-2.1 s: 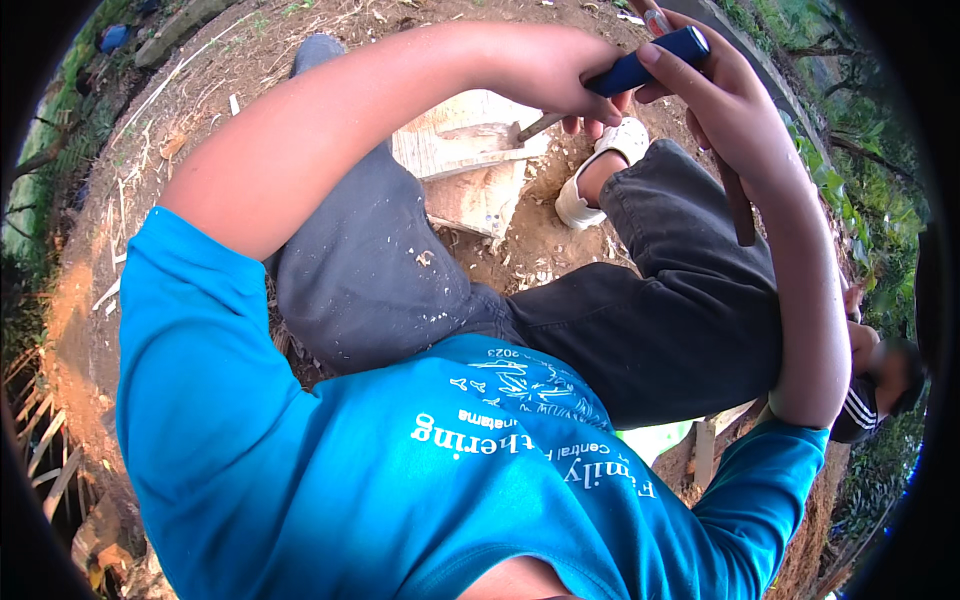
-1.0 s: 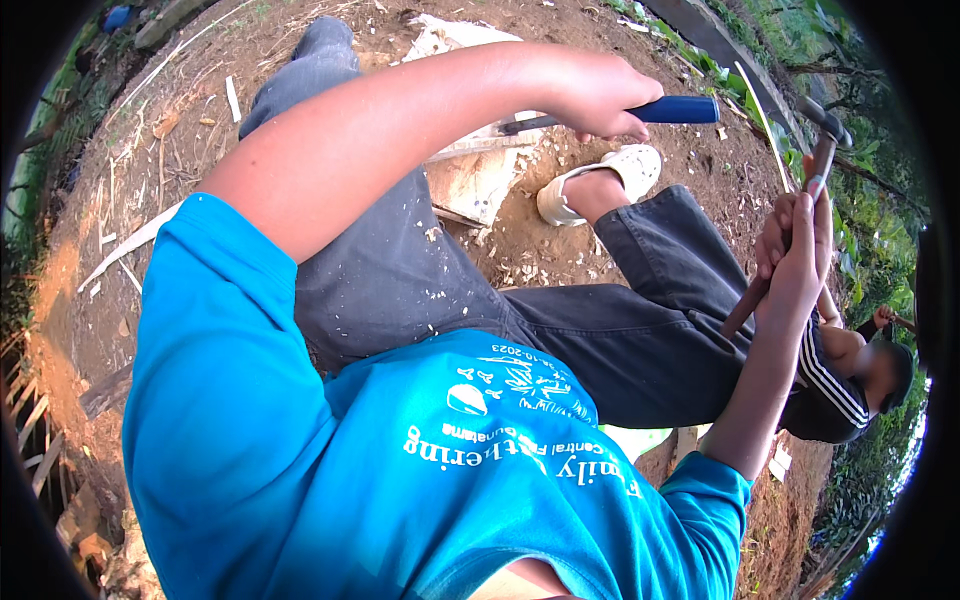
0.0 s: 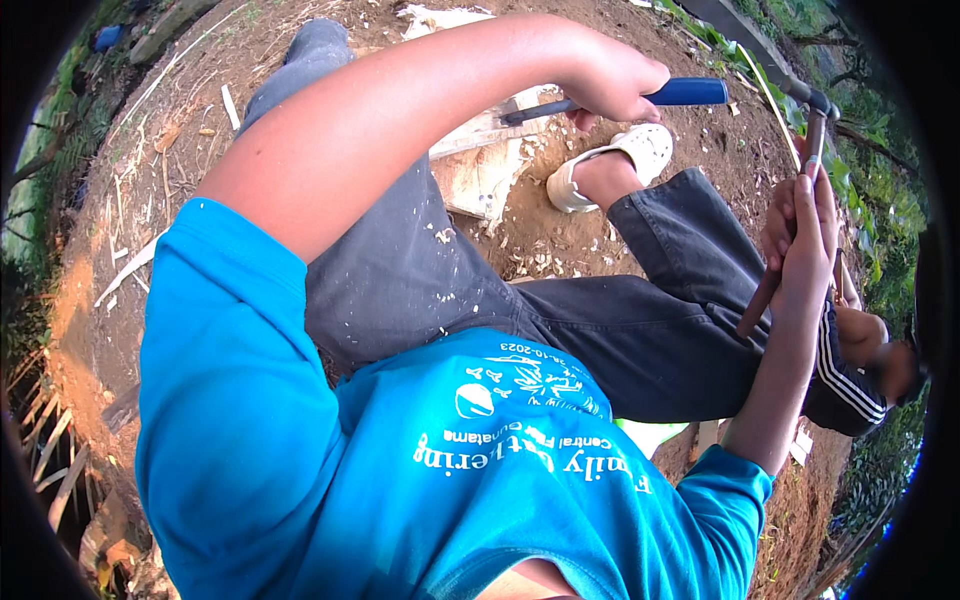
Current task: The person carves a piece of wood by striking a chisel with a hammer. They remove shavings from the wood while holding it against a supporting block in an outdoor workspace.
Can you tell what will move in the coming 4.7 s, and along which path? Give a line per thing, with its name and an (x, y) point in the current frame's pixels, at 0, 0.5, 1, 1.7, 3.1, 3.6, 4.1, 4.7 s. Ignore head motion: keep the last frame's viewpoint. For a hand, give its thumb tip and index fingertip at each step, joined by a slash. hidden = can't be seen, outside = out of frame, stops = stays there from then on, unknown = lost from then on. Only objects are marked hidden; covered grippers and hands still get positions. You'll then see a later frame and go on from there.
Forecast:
blue-handled chisel: (653, 94) (648, 73) (581, 52) (663, 32) outside (567, 19) (552, 53) (490, 242)
wooden-handled hammer: (798, 202) (792, 188) (797, 206) (803, 195) (805, 109) (780, 129) (779, 164) (810, 181)
left hand: (655, 119)/(642, 98) (681, 114)/(654, 96) (635, 95)/(596, 104) (722, 60)/(658, 67) (602, 19)/(571, 38) (607, 60)/(569, 55) (603, 93)/(561, 81) (534, 237)/(521, 227)
right hand: (795, 174)/(784, 145) (794, 178)/(779, 138) (798, 191)/(784, 141) (802, 192)/(790, 142) (818, 99)/(782, 28) (797, 100)/(777, 21) (786, 155)/(771, 46) (817, 197)/(780, 95)

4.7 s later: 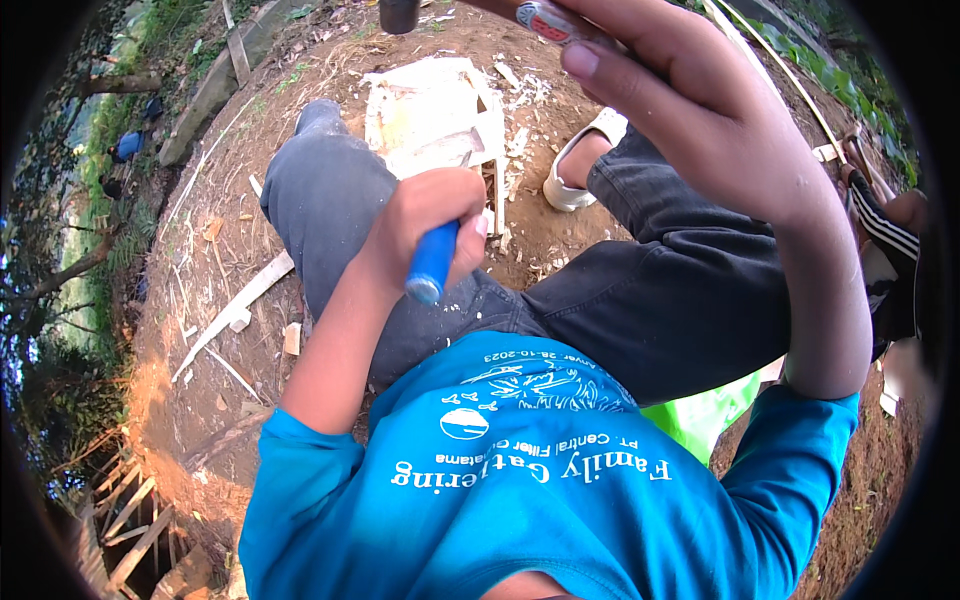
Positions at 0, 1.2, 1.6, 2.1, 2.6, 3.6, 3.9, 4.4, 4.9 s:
blue-handled chisel: (439, 243) (540, 14) (573, 26) (585, 31) (591, 34) (564, 34) (581, 30) (586, 37) (601, 55)
wooden-handled hammer: (588, 40) outside (756, 6) (737, 17) (723, 35) (736, 11) (748, 10) (729, 29) (711, 52)
left hand: (479, 229)/(461, 224) (560, 17)/(551, 3) (590, 40)/(574, 27) (603, 48)/(586, 36) (609, 51)/(590, 39) (590, 38)/(583, 25) (599, 37)/(587, 30) (608, 54)/(596, 45) (622, 76)/(613, 72)
right hand: (572, 46)/(518, 1) outside outside (703, 19)/outside (694, 28)/(687, 14) (714, 1)/outside (720, 5)/outside (695, 27)/(688, 17) (688, 38)/(678, 26)

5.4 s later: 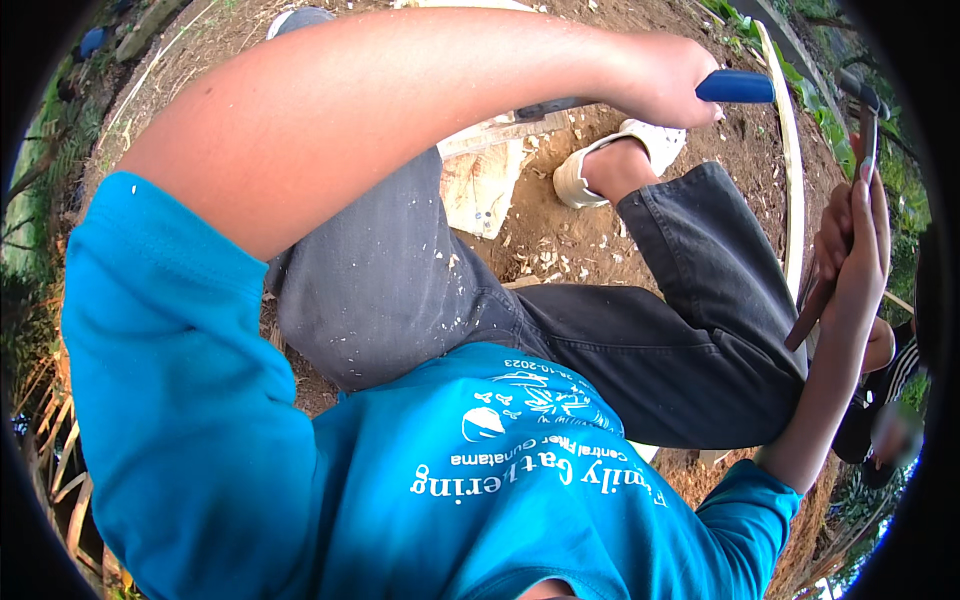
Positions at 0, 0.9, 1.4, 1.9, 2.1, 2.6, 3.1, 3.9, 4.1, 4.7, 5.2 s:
blue-handled chisel: (706, 87) (685, 76) (686, 79) (661, 78) (690, 43) (680, 46) (684, 74) (678, 54) (684, 47) (664, 50) (684, 63)
wooden-handled hammer: (858, 202) (807, 187) (838, 188) (831, 182) (835, 184) (862, 191) (801, 169) (873, 192) (873, 187) (797, 166) (878, 196)
left hand: (701, 115)/(685, 104) (694, 111)/(674, 101) (688, 110)/(665, 100) (668, 102)/(645, 87) (702, 73)/(682, 58) (694, 76)/(676, 53) (687, 96)/(671, 79) (689, 80)/(674, 58) (693, 75)/(679, 56) (680, 76)/(671, 57) (689, 92)/(684, 75)
right hand: (831, 167)/(821, 128) (804, 170)/(791, 140) (818, 165)/(804, 132) (822, 166)/(807, 129) (835, 169)/(822, 130) (861, 173)/(850, 129) (819, 149)/(803, 115) (866, 167)/(854, 123) (872, 167)/(858, 122) (817, 158)/(806, 118) (863, 170)/(856, 128)

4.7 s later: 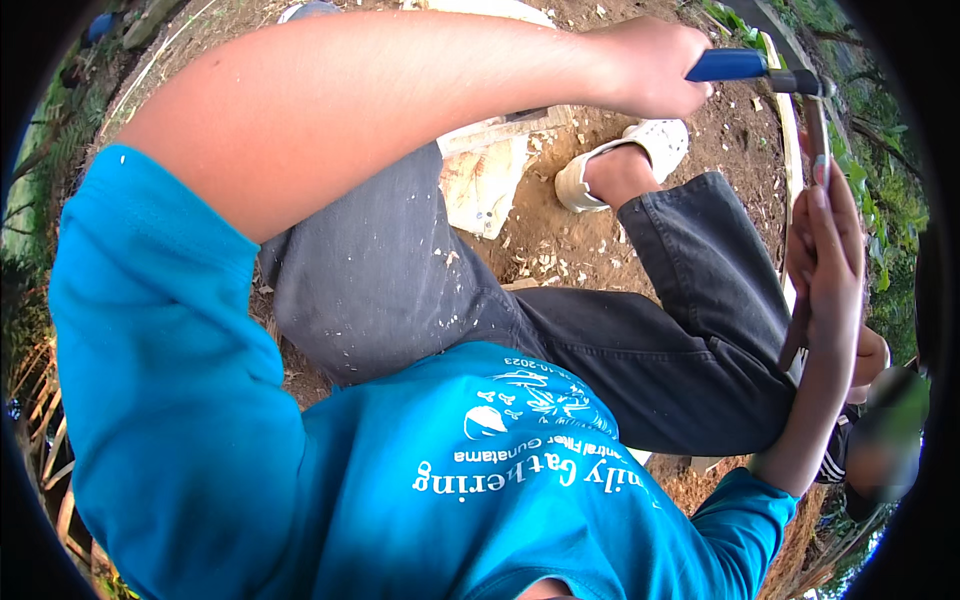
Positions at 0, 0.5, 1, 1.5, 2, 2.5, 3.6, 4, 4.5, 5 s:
blue-handled chisel: (698, 67) (716, 83) (703, 81) (726, 74) (723, 62) (720, 55) (720, 74) (705, 68) (694, 74) (720, 61)
wooden-handled hammer: (819, 198) (895, 237) (854, 212) (885, 222) (904, 243) (908, 264) (890, 228) (820, 198) (853, 204) (852, 199)
left hand: (712, 96)/(704, 75) (718, 112)/(715, 95) (700, 110)/(693, 94) (724, 102)/(718, 84) (734, 79)/(726, 65) (733, 72)/(727, 63) (727, 92)/(724, 75) (713, 85)/(709, 71) (699, 99)/(697, 83) (727, 76)/(726, 65)
right hand: (839, 193)/(832, 152) (883, 210)/(879, 167) (852, 195)/(847, 158) (876, 208)/(871, 158) (908, 225)/(902, 179) (913, 243)/(910, 192) (870, 197)/(860, 153) (816, 185)/(807, 152) (849, 182)/(841, 144) (852, 184)/(842, 144)

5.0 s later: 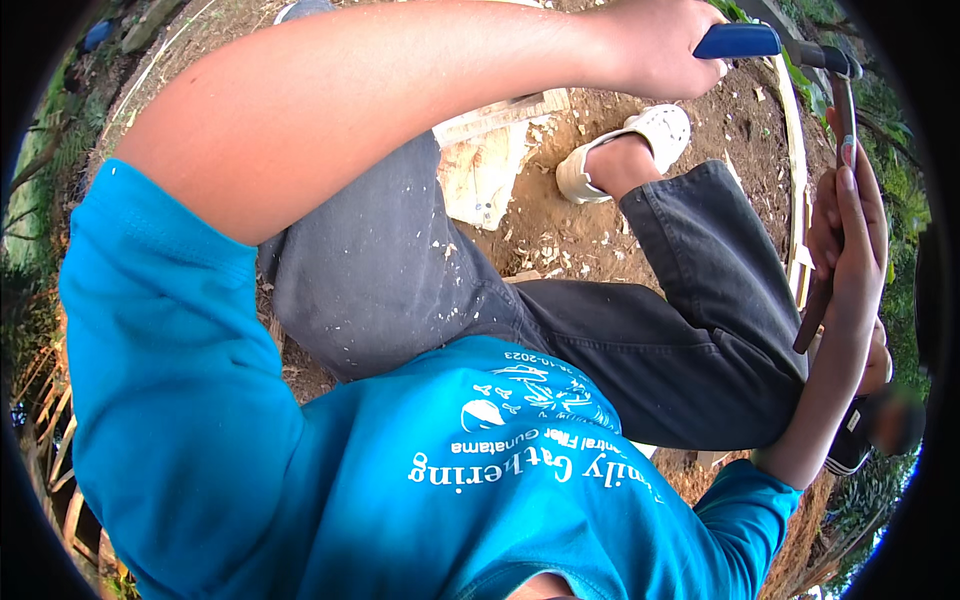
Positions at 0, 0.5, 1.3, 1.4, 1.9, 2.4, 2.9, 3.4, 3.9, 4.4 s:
blue-handled chisel: (705, 43) (699, 37) (691, 54) (663, 52) (702, 7) (683, 3) (684, 22) (683, 22) (689, 27) (706, 27)
wooden-handled hammer: (846, 177) (870, 192) (868, 195) (794, 167) (864, 186) (888, 193) (834, 163) (837, 163) (867, 184) (871, 183)
left hand: (713, 59)/(711, 48) (714, 49)/(710, 40) (697, 73)/(691, 57) (667, 79)/(665, 59) (734, 25)/(719, 15) (743, 22)/(714, 23) (745, 51)/(708, 46) (735, 49)/(706, 41) (728, 47)/(703, 39) (735, 46)/(711, 35)
right hand: (844, 162)/(832, 123) (868, 179)/(863, 137) (850, 171)/(839, 127) (789, 155)/(777, 119) (860, 174)/(845, 125) (886, 185)/(870, 128) (833, 154)/(817, 102) (837, 144)/(814, 106) (857, 160)/(845, 116) (854, 164)/(839, 125)

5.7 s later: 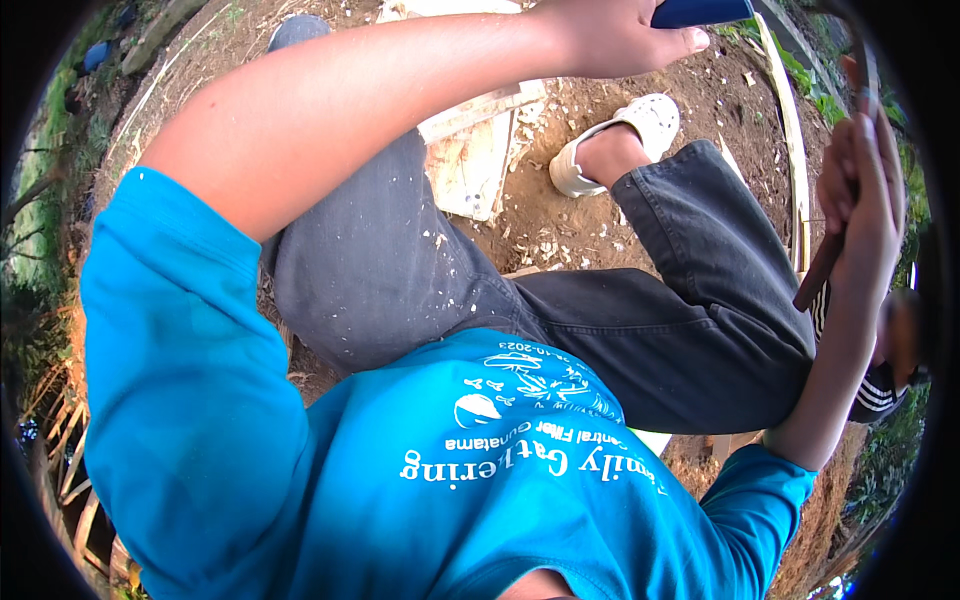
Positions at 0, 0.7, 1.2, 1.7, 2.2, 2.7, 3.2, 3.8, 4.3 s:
blue-handled chisel: (663, 15) (646, 9) (651, 12) (648, 11) (647, 11) (650, 15) (646, 24) (635, 30) (663, 17)
wooden-handled hammer: (862, 138) (791, 117) (790, 122) (806, 112) (829, 113) (827, 113) (837, 118) (785, 119) (853, 137)
left hand: (703, 32)/(681, 22) (682, 22)/(662, 11) (687, 24)/(665, 13) (675, 22)/(653, 12) (672, 21)/(652, 10) (673, 27)/(654, 19) (667, 37)/(653, 30) (659, 38)/(646, 31) (691, 31)/(671, 20)
right hand: (848, 117)/(828, 74) (785, 93)/(767, 68) (785, 100)/(767, 75) (797, 93)/(773, 62) (816, 91)/(797, 62) (798, 93)/(783, 86) (833, 104)/(818, 74) (780, 108)/(767, 79) (841, 119)/(825, 86)

